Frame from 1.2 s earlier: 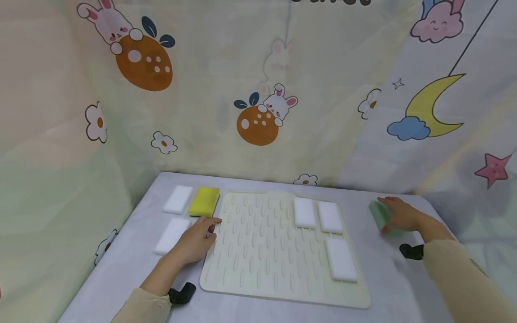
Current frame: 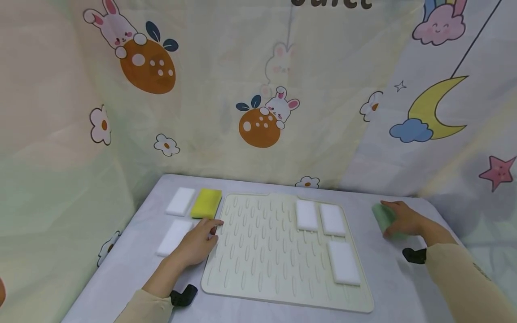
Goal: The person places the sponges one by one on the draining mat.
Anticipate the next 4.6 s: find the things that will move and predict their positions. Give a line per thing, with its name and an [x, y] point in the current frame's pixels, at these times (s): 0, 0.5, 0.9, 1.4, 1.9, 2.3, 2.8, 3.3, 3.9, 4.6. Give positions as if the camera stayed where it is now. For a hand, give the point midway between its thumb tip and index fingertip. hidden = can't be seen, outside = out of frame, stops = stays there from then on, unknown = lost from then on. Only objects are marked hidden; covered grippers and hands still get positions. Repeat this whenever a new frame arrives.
green sponge: [389, 221] [391, 222] [386, 224] [379, 224] [364, 224] [354, 226] [338, 232] [325, 238] [316, 244] [313, 249]
right hand: [387, 220] [388, 219] [382, 221] [373, 223] [357, 223] [347, 225] [333, 232] [320, 237] [310, 243] [307, 249]

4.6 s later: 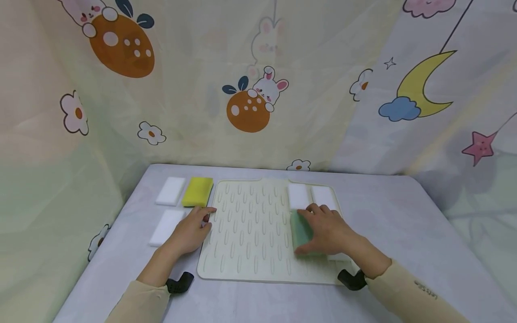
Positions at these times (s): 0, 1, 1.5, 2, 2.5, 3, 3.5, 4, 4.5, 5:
right hand: [300, 233] [297, 234] [298, 233] [304, 221] [316, 211] [335, 201] [347, 205] [346, 213] [344, 217] [342, 218]

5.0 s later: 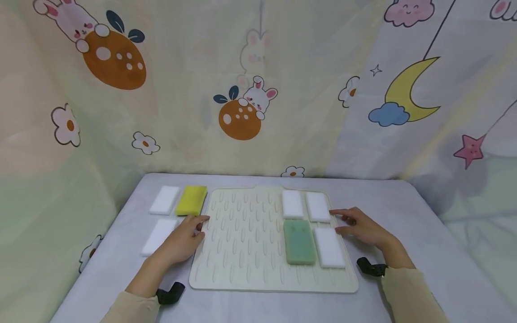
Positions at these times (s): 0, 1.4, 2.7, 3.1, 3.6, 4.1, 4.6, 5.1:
yellow sponge: [191, 200] [193, 201] [195, 199] [194, 200] [197, 198] [209, 199] [222, 200] [238, 202]
left hand: [207, 226] [199, 200] [202, 201] [201, 200] [205, 200] [217, 200] [231, 202] [247, 204]

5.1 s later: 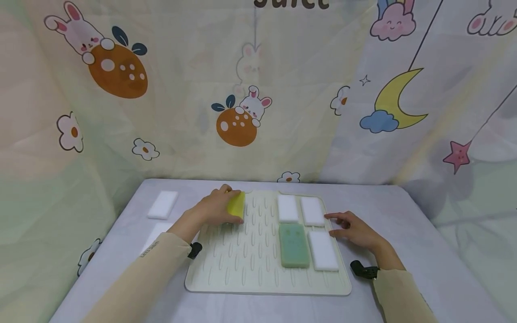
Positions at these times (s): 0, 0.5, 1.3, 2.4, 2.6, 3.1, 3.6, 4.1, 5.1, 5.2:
yellow sponge: [234, 205] [248, 206] [259, 207] stops
left hand: [243, 208] [257, 208] [269, 209] [259, 208] [253, 208] [238, 210] [224, 217] [204, 219] [169, 246] [169, 246]

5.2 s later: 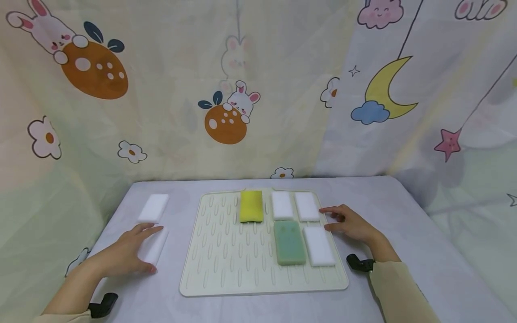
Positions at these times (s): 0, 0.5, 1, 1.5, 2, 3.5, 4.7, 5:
white sponge: [149, 249] [152, 246] [159, 240] [175, 229] [196, 218] [225, 207] stops
left hand: [160, 251] [161, 248] [167, 242] [184, 231] [203, 220] [234, 209] stops

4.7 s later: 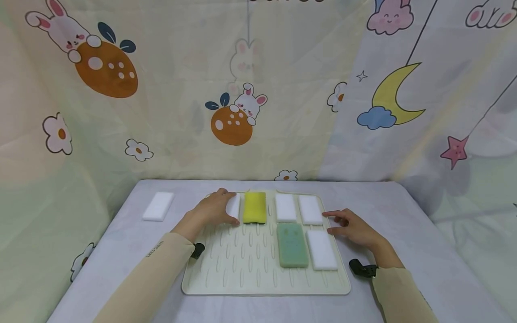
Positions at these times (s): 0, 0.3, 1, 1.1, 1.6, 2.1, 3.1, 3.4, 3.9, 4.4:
left hand: [238, 209] [239, 210] [237, 209] [235, 208] [214, 205] [188, 203] [167, 206] stops

